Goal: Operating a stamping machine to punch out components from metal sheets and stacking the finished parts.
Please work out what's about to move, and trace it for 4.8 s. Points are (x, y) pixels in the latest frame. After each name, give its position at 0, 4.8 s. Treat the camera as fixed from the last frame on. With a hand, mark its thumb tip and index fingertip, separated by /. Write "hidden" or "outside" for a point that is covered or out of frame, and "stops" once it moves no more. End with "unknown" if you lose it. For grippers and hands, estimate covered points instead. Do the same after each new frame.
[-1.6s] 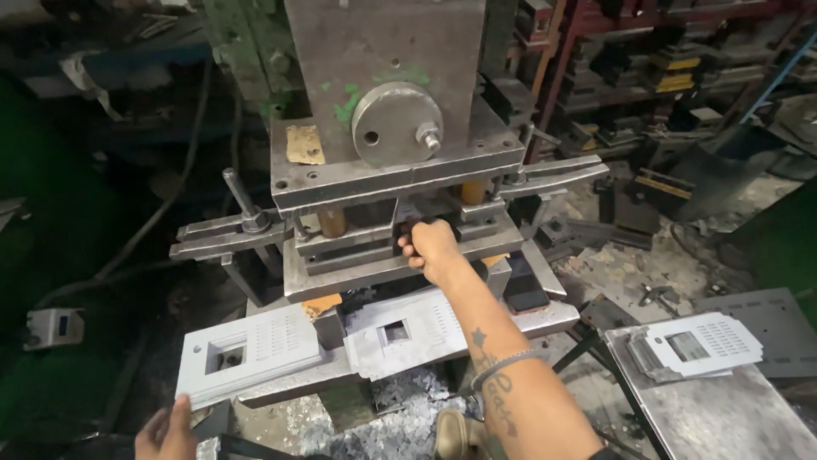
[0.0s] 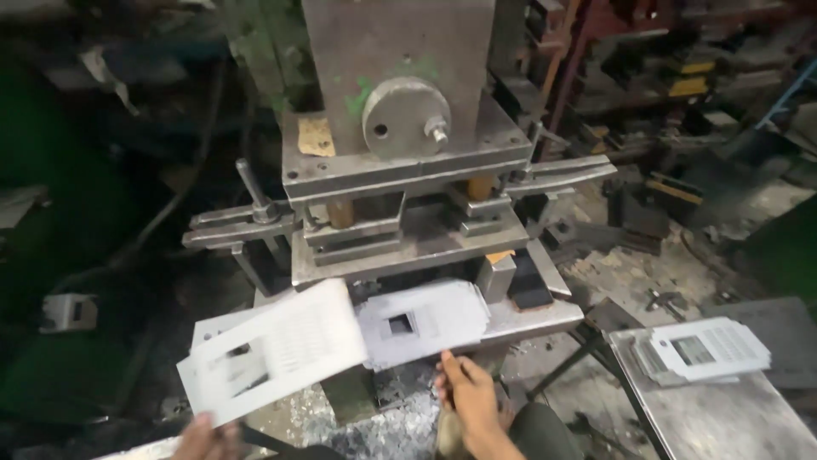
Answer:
white slotted metal sheet: (273, 353) (416, 329)
right hand: (444, 358)/(439, 372) (427, 224)/(418, 225)

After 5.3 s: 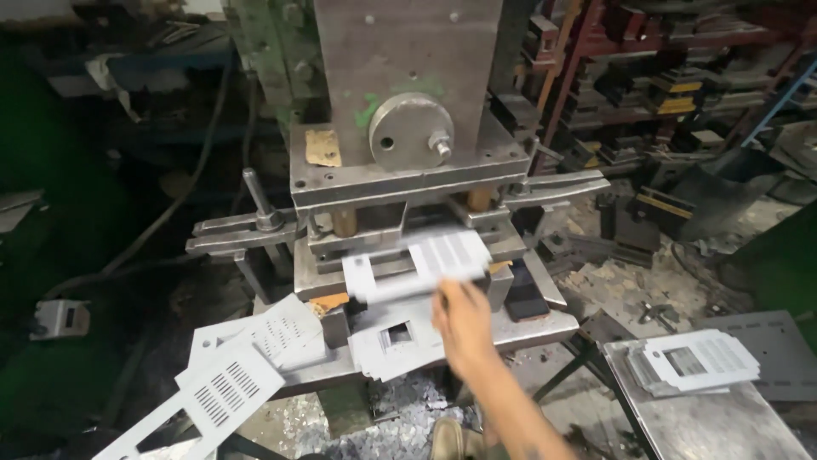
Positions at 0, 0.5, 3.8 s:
white slotted metal sheet: (416, 266) (425, 343) hidden
white slotted metal sheet: hidden (382, 303) (411, 334)
white slotted metal sheet: (259, 341) (259, 341) (414, 270)
right hand: (442, 281)/(442, 292) (440, 347)/(433, 358) (431, 316)/(421, 321)

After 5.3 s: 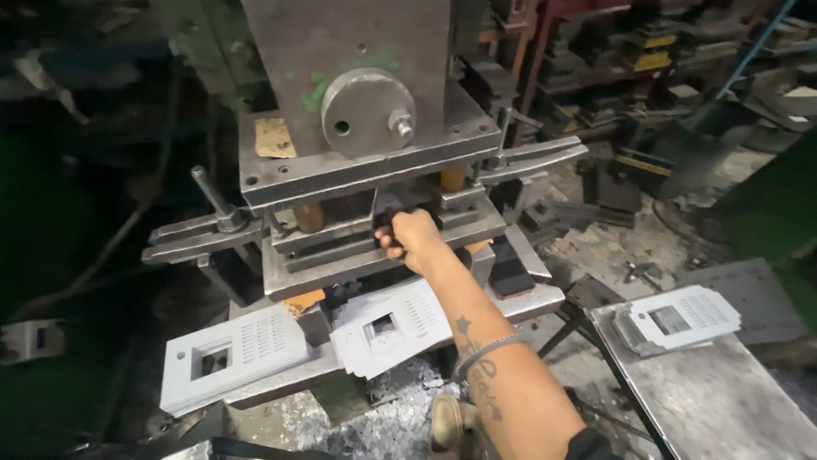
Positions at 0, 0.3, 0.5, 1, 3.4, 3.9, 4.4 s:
white slotted metal sheet: hidden hidden hidden (400, 254) (398, 328) (398, 328) hidden
white slotted metal sheet: (234, 355) (234, 355) (234, 355) (227, 354) hidden hidden (397, 325)
white slotted metal sheet: hidden hidden hidden (268, 350) (237, 363) hidden hidden
right hand: (394, 220)/(385, 222) (397, 227)/(387, 222) (398, 227)/(385, 225) (423, 276)/(421, 286) (402, 221)/(395, 220) (407, 219)/(399, 218) (441, 345)/(437, 361)

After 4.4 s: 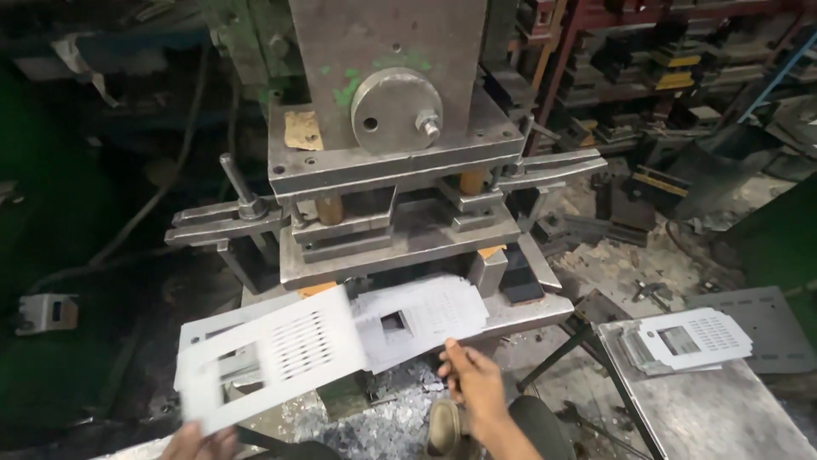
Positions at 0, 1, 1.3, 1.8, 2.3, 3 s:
white slotted metal sheet: (232, 325) (232, 325) (232, 325) (259, 338) (254, 367) (364, 311)
right hand: (454, 343)/(449, 359) (430, 221)/(423, 215) (418, 211)/(414, 213) (419, 213)/(414, 220) (426, 219)/(417, 214) (448, 339)/(439, 352)

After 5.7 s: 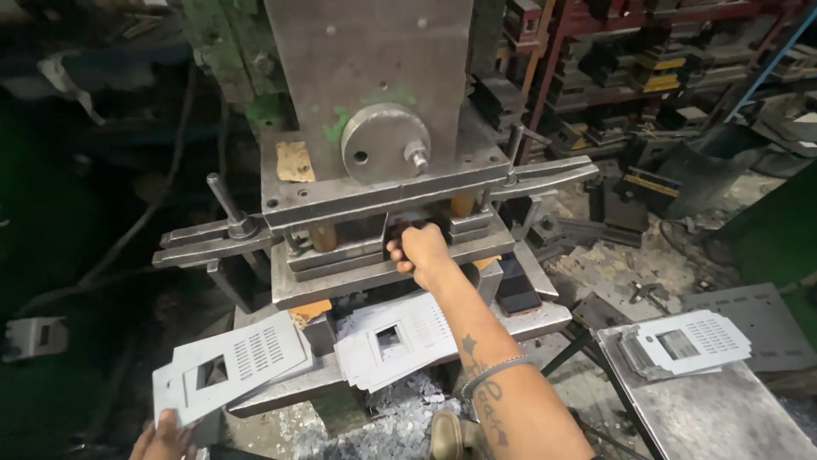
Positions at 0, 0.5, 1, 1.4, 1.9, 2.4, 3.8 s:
white slotted metal sheet: (230, 367) (234, 382) (246, 369) (400, 334) stops
white slotted metal sheet: hidden (208, 366) (208, 366) (208, 366) (208, 366) (208, 366) (158, 445)
left hand: (167, 409)/(166, 416) (194, 435)/(203, 423) (171, 430)/(193, 414) (330, 311)/(344, 304) unknown
right hand: (401, 231)/(394, 236) (408, 237)/(402, 240) (431, 369)/(424, 388) (399, 279)/(386, 280) (408, 225)/(400, 231) (399, 226)/(394, 234) (436, 363)/(428, 379)

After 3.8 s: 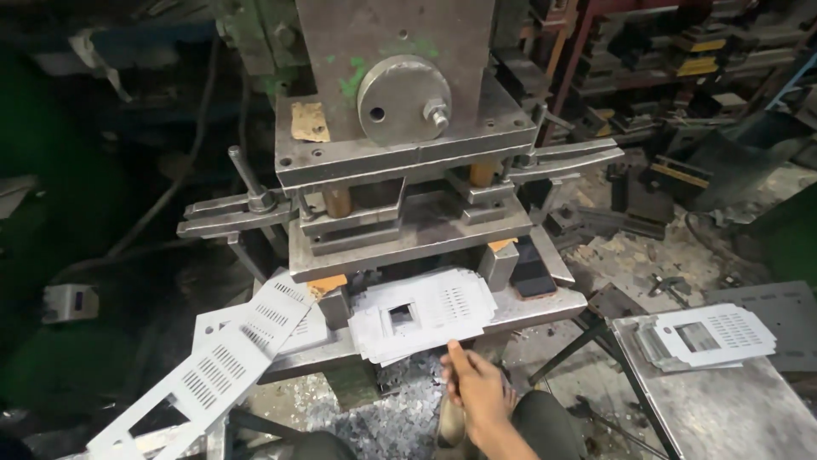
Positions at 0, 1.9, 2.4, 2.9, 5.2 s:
white slotted metal sheet: (181, 406) hidden (414, 234) (428, 310) (428, 310)
white slotted metal sheet: (259, 326) hidden hidden (363, 299) hidden
right hand: (451, 347)/(443, 361) (423, 213)/(413, 213) (441, 249)/(435, 259) (451, 342)/(438, 354) (427, 229)/(419, 231)

